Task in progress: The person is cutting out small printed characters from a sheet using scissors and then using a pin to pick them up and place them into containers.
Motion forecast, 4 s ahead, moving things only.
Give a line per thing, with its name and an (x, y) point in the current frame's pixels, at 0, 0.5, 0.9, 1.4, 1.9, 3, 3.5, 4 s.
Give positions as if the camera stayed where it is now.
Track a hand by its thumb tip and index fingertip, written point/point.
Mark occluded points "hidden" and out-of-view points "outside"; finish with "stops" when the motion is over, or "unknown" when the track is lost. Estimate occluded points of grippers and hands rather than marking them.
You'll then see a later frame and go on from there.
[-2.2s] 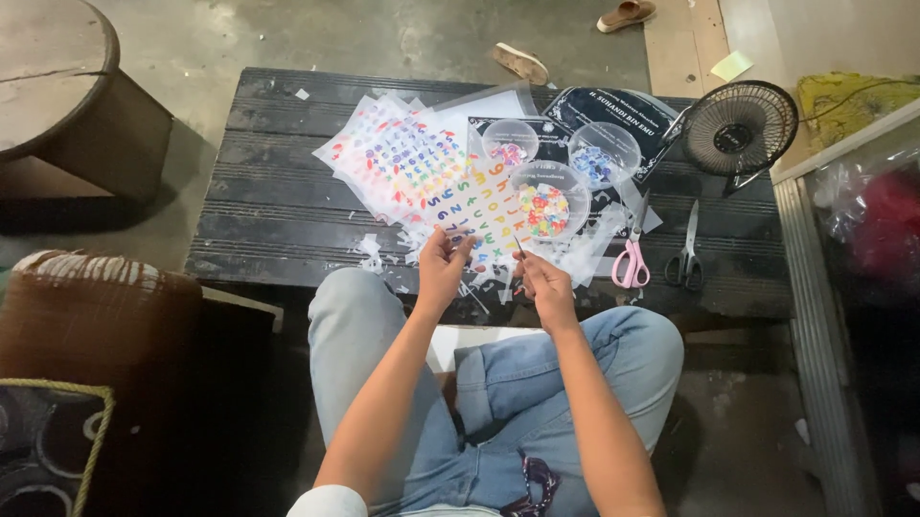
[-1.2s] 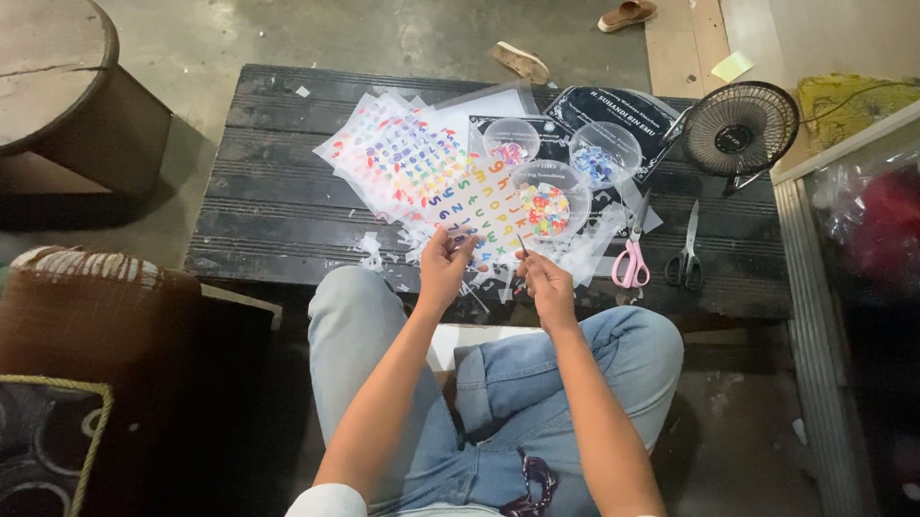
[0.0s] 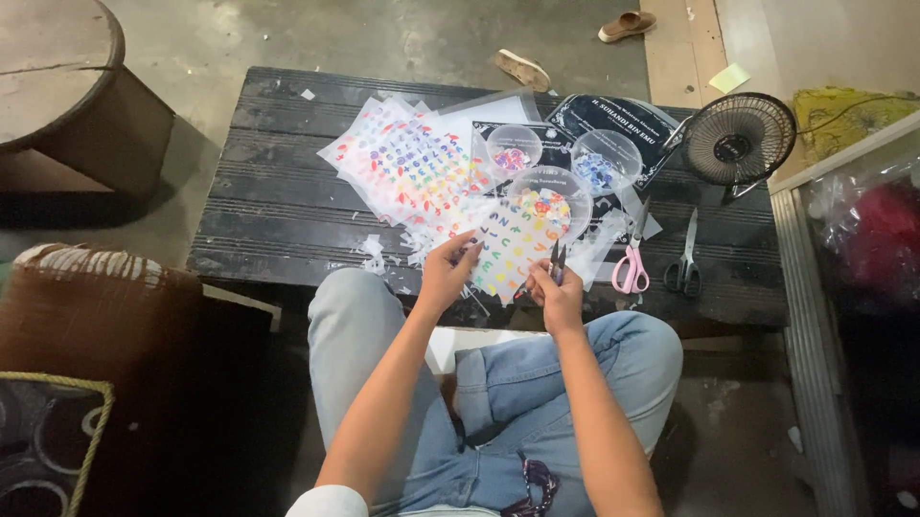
translucent sheet of colorful letters and numbers: (515, 244) (522, 232) (524, 233) (484, 224) (495, 217) (500, 219) (501, 217) (496, 227)
small dark thread snips: (558, 264) (568, 259) (568, 259) (530, 256) (507, 270) (519, 283) (509, 272) (506, 271)
left hand: (475, 250)/(473, 235) (492, 256)/(492, 244) (495, 264)/(494, 247) (473, 244)/(474, 234) (484, 251)/(484, 239) (488, 251)/(492, 247) (497, 256)/(496, 245) (495, 256)/(495, 247)
right hand: (534, 264)/(535, 267) (543, 259)/(544, 263) (544, 258)/(546, 265) (540, 260)/(521, 259) (515, 273)/(498, 264) (521, 270)/(512, 280) (515, 273)/(502, 273) (512, 276)/(503, 267)

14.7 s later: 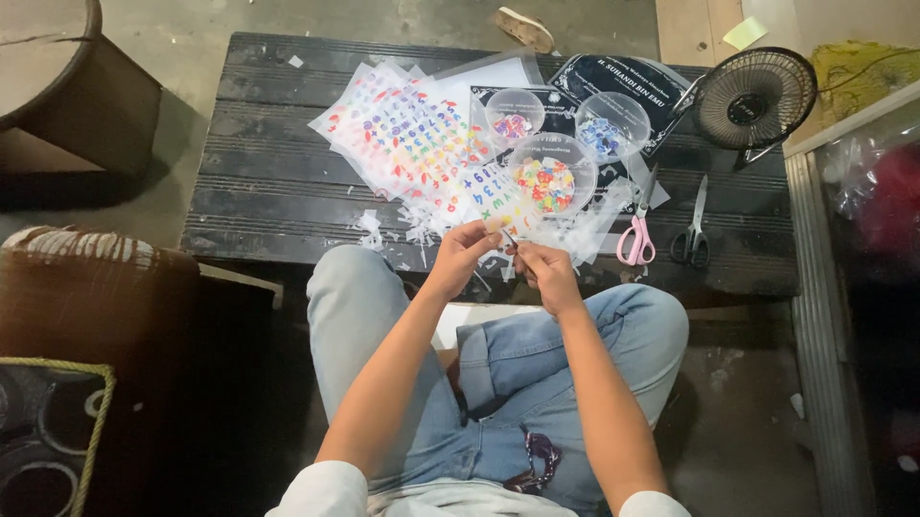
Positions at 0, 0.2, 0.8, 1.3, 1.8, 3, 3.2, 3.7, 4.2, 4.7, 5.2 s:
translucent sheet of colorful letters and numbers: (499, 197) (498, 197) (518, 220) (527, 205) (545, 199) (482, 217) stops
small dark thread snips: (513, 244) (513, 247) (572, 236) (575, 238) (583, 234) (528, 232) stops
left hand: (500, 237)/(502, 227) (495, 234)/(498, 221) (505, 255)/(508, 245) (507, 264)/(511, 255) (500, 252)/(504, 248) (490, 237)/(492, 228) (492, 240)/(498, 231) (493, 248)/(503, 238) (489, 251)/(498, 242) (494, 248)/(495, 241) (494, 245)/(497, 244)
right hand: (518, 242)/(513, 267) (517, 243)/(511, 268) (539, 238)/(543, 243) (542, 236)/(543, 238) (554, 228)/(554, 232) (513, 234)/(504, 240) (497, 246)/(499, 244) (503, 244)/(504, 245) stops

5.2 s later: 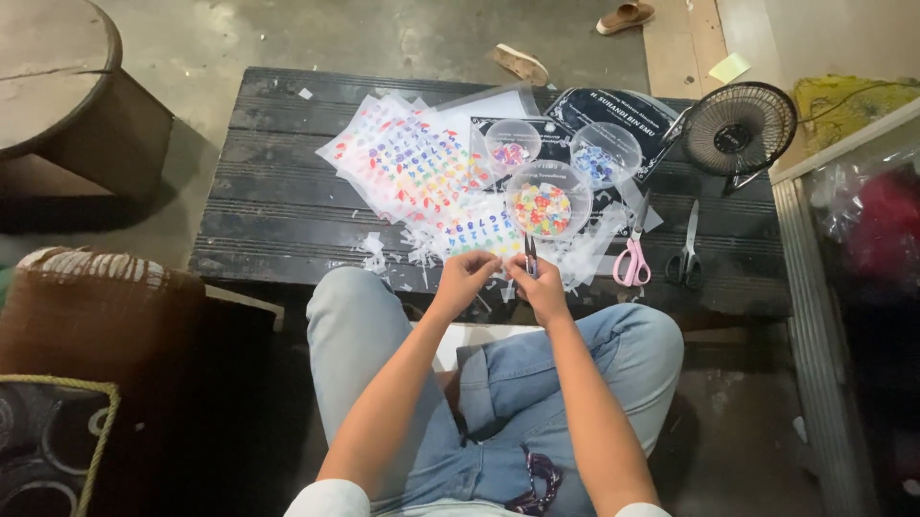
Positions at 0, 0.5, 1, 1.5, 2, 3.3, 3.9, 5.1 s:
small dark thread snips: (530, 256) (495, 265) (499, 259) (498, 257) (498, 258) (512, 250) (530, 255) (531, 249)
left hand: (495, 265)/(498, 264) (478, 244)/(480, 244) (490, 254)/(491, 255) (487, 252)/(491, 253) (485, 252)/(489, 254) (486, 252)/(490, 253) (501, 264)/(504, 260) (497, 260)/(502, 262)
right hand: (509, 264)/(511, 266) (502, 263)/(490, 279) (507, 258)/(494, 278) (505, 258)/(495, 278) (505, 258)/(495, 277) (519, 250)/(502, 266) (509, 261)/(509, 264) (528, 250)/(516, 257)

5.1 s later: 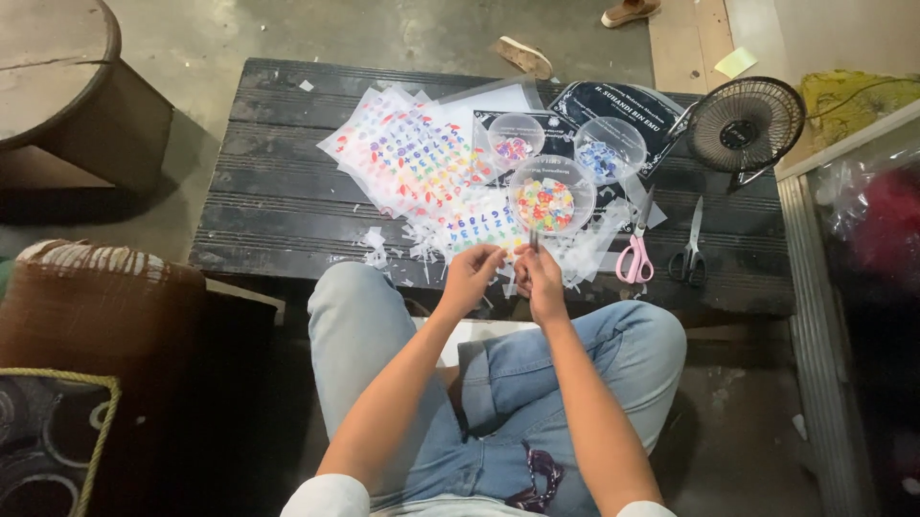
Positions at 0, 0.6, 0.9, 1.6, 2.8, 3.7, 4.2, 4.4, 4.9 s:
small dark thread snips: (533, 244) (506, 247) (508, 248) (509, 247) (506, 251) (522, 252) (539, 245) (532, 250) (509, 257)
right hand: (530, 245)/(518, 252) (516, 251)/(501, 272) (517, 250)/(503, 270) (518, 250)/(504, 270) (512, 253)/(504, 272) (510, 260)/(506, 266) (519, 252)/(519, 258) (513, 252)/(514, 263) (518, 252)/(497, 261)

